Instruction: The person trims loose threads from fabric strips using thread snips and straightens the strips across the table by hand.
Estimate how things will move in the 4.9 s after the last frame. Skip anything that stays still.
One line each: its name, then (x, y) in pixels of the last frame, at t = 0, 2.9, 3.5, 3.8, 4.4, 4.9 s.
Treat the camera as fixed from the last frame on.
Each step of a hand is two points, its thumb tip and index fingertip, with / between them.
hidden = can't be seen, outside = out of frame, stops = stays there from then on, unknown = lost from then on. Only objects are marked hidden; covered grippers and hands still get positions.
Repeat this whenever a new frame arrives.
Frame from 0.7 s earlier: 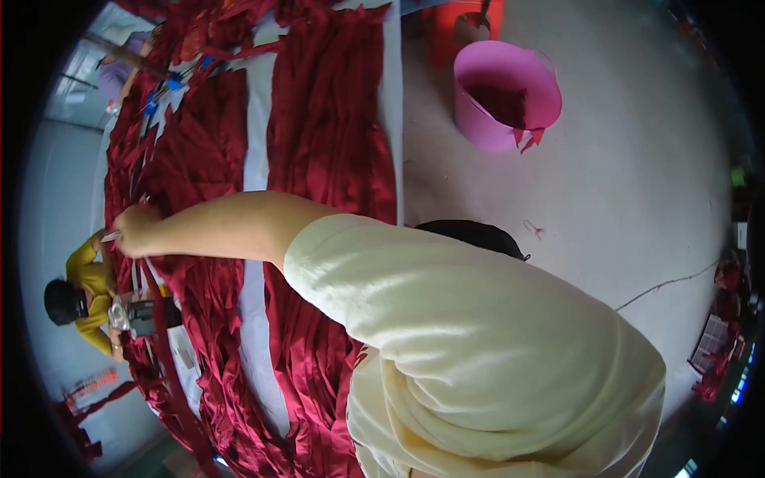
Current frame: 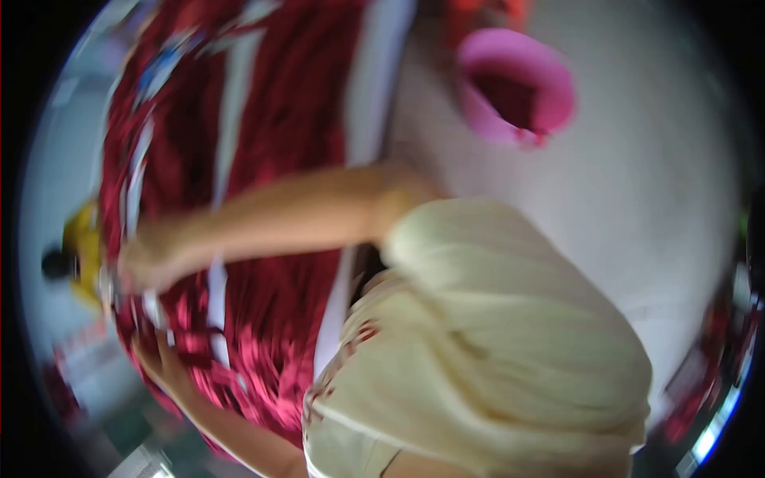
thread snips: (112, 284) hidden (262, 304) (258, 308) (239, 333) (210, 334)
red fabric strip: hidden hidden (238, 306) (223, 311) (221, 329) (204, 344)

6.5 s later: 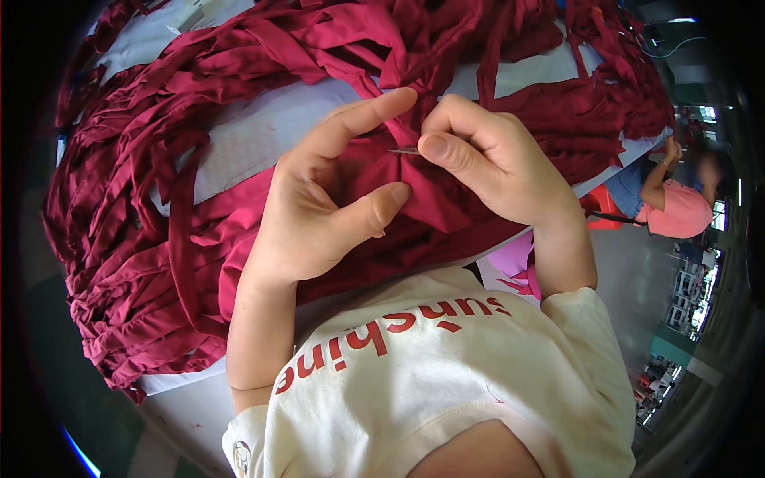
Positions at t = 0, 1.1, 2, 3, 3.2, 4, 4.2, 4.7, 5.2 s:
thread snips: (409, 151) (465, 211) (499, 186) (431, 209) (501, 211) (547, 148) (534, 150) (640, 166) (634, 54)
red fabric strip: (400, 177) (404, 219) (430, 210) (411, 228) (413, 240) (370, 156) (360, 144) (399, 243) (270, 302)
left hand: (399, 191)/(401, 103) (383, 293)/(372, 225) (440, 227)/(434, 139) (434, 251)/(432, 155) (441, 272)/(433, 148) (273, 199)/(239, 210) (249, 204)/(219, 231) (217, 333)/(198, 322) unknown
right hand: (423, 145)/(438, 152) (448, 206)/(428, 182) (508, 197)/(496, 176) (444, 209)/(455, 206) (520, 234)/(454, 197) (468, 142)/(517, 131) (453, 141)/(509, 127) (582, 162)/(610, 150) (619, 35)/(612, 38)

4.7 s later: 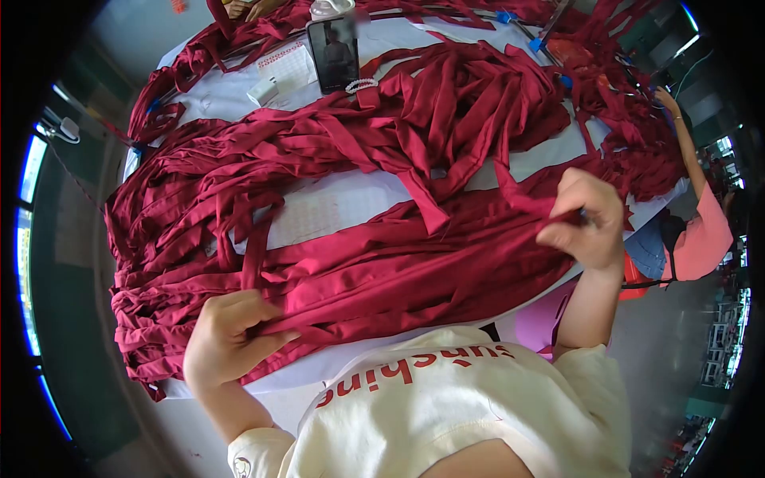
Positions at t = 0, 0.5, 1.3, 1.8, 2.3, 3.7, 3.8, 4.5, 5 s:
thread snips: (583, 217) (611, 123) (596, 127) (638, 154) hidden (566, 169) (527, 162) (458, 220) (425, 215)
red fabric strip: (418, 275) (358, 271) (292, 49) (372, 218) (481, 249) hidden hidden hidden hidden
red fabric strip: hidden hidden hidden hidden hidden (428, 159) (398, 151) (405, 215) (396, 214)
left hand: (284, 330)/(274, 317) (91, 384)/(85, 383) unknown
right hand: (538, 225)/(559, 212) (595, 110)/(593, 114) (579, 131)/(568, 126) (623, 144)/(616, 130) (640, 195)/(639, 190) (538, 159)/(527, 160) (506, 161)/(486, 169) (427, 214)/(440, 207) (424, 217)/(428, 208)

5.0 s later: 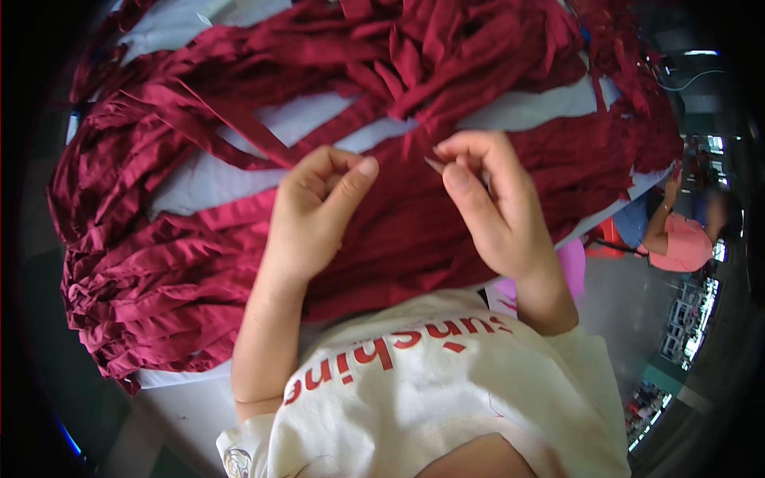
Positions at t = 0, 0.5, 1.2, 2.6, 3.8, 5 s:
thread snips: (445, 170) (433, 171) (420, 194) (526, 179) (524, 160) (448, 194)
red fabric strip: (394, 161) (387, 148) (393, 162) (440, 177) (436, 195) (434, 228)
left hand: (368, 163)/(368, 173) (369, 140)/(363, 129) (373, 162)/(374, 158) (371, 140)/(359, 88) (392, 174)/(405, 157) (437, 243)/(434, 121)
right hand: (446, 174)/(447, 158) (437, 180)/(433, 165) (435, 175)/(409, 185) (476, 181)/(488, 167) (495, 164)/(495, 148) (463, 196)/(449, 188)

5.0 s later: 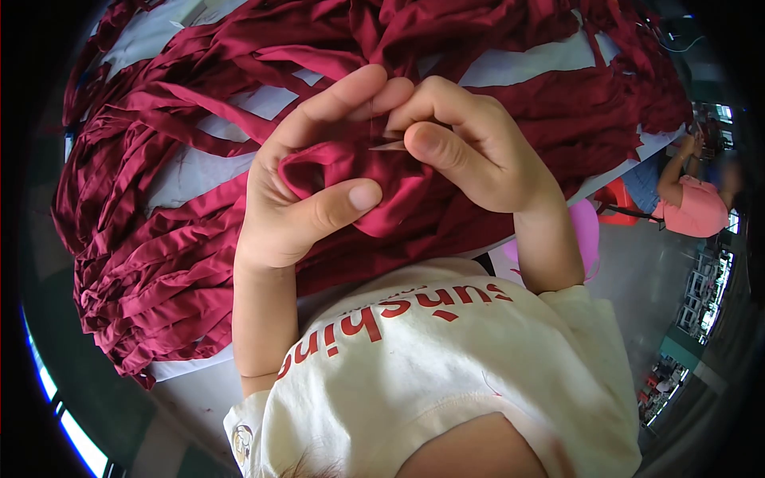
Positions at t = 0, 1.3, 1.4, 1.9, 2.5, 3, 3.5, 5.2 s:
thread snips: (394, 142) (582, 157) (583, 160) (564, 126) (686, 193) hidden (691, 57) (639, 129)
red fabric strip: (377, 179) (419, 149) (419, 151) (419, 162) (423, 225) hidden hidden (426, 190)
left hand: (378, 195)/(367, 68) (282, 196)/(276, 220) (283, 201)/(278, 227) (321, 223)/(327, 215) (177, 277)/(164, 262) unknown
right hand: (406, 141)/(401, 138) (533, 124)/(562, 131) (533, 126)/(562, 134) (514, 125)/(540, 126) (630, 203)/(663, 184) unknown

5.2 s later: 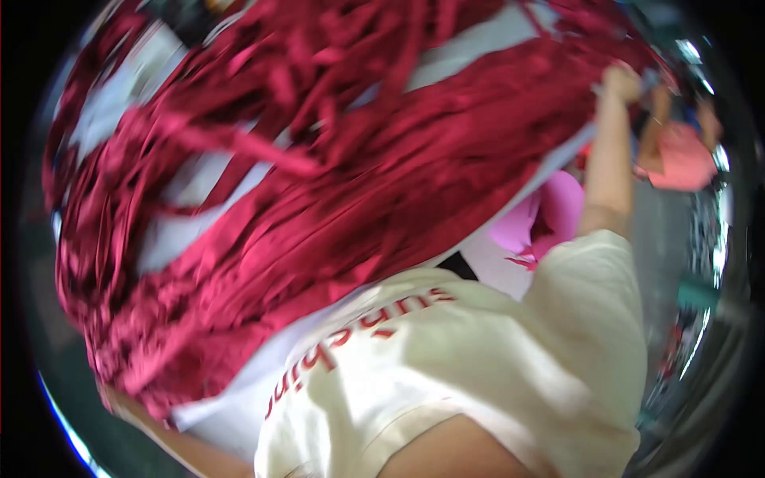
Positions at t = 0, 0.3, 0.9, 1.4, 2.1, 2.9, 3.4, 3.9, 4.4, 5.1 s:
thread snips: (601, 88) (596, 47) (452, 33) (386, 13) (345, 26) (324, 73) (305, 90) (297, 77) (300, 124) (284, 114)
red fabric strip: (359, 215) (308, 236) hidden hidden hidden hidden hidden hidden hidden hidden
red fabric strip: hidden hidden hidden (277, 64) (282, 89) (263, 99) (269, 112) (269, 99) (265, 111) (271, 119)
left hand: (112, 381)/(98, 376) (116, 365)/(95, 375) (237, 172)/(226, 147) (216, 111)/(216, 98) (266, 107)/(268, 104) (244, 107)/(253, 104) (248, 115)/(257, 111) (236, 118)/(243, 115) (243, 119)/(248, 115) (260, 122)/(263, 117)
right hand: (610, 67)/(614, 67) (593, 50)/(601, 49) (417, 40)/(412, 35) (336, 37)/(342, 30) (294, 68)/(305, 60) (271, 99)/(286, 72) (276, 108)/(285, 106) (285, 89)/(282, 93) (301, 102)/(303, 129) (297, 105)/(304, 119)

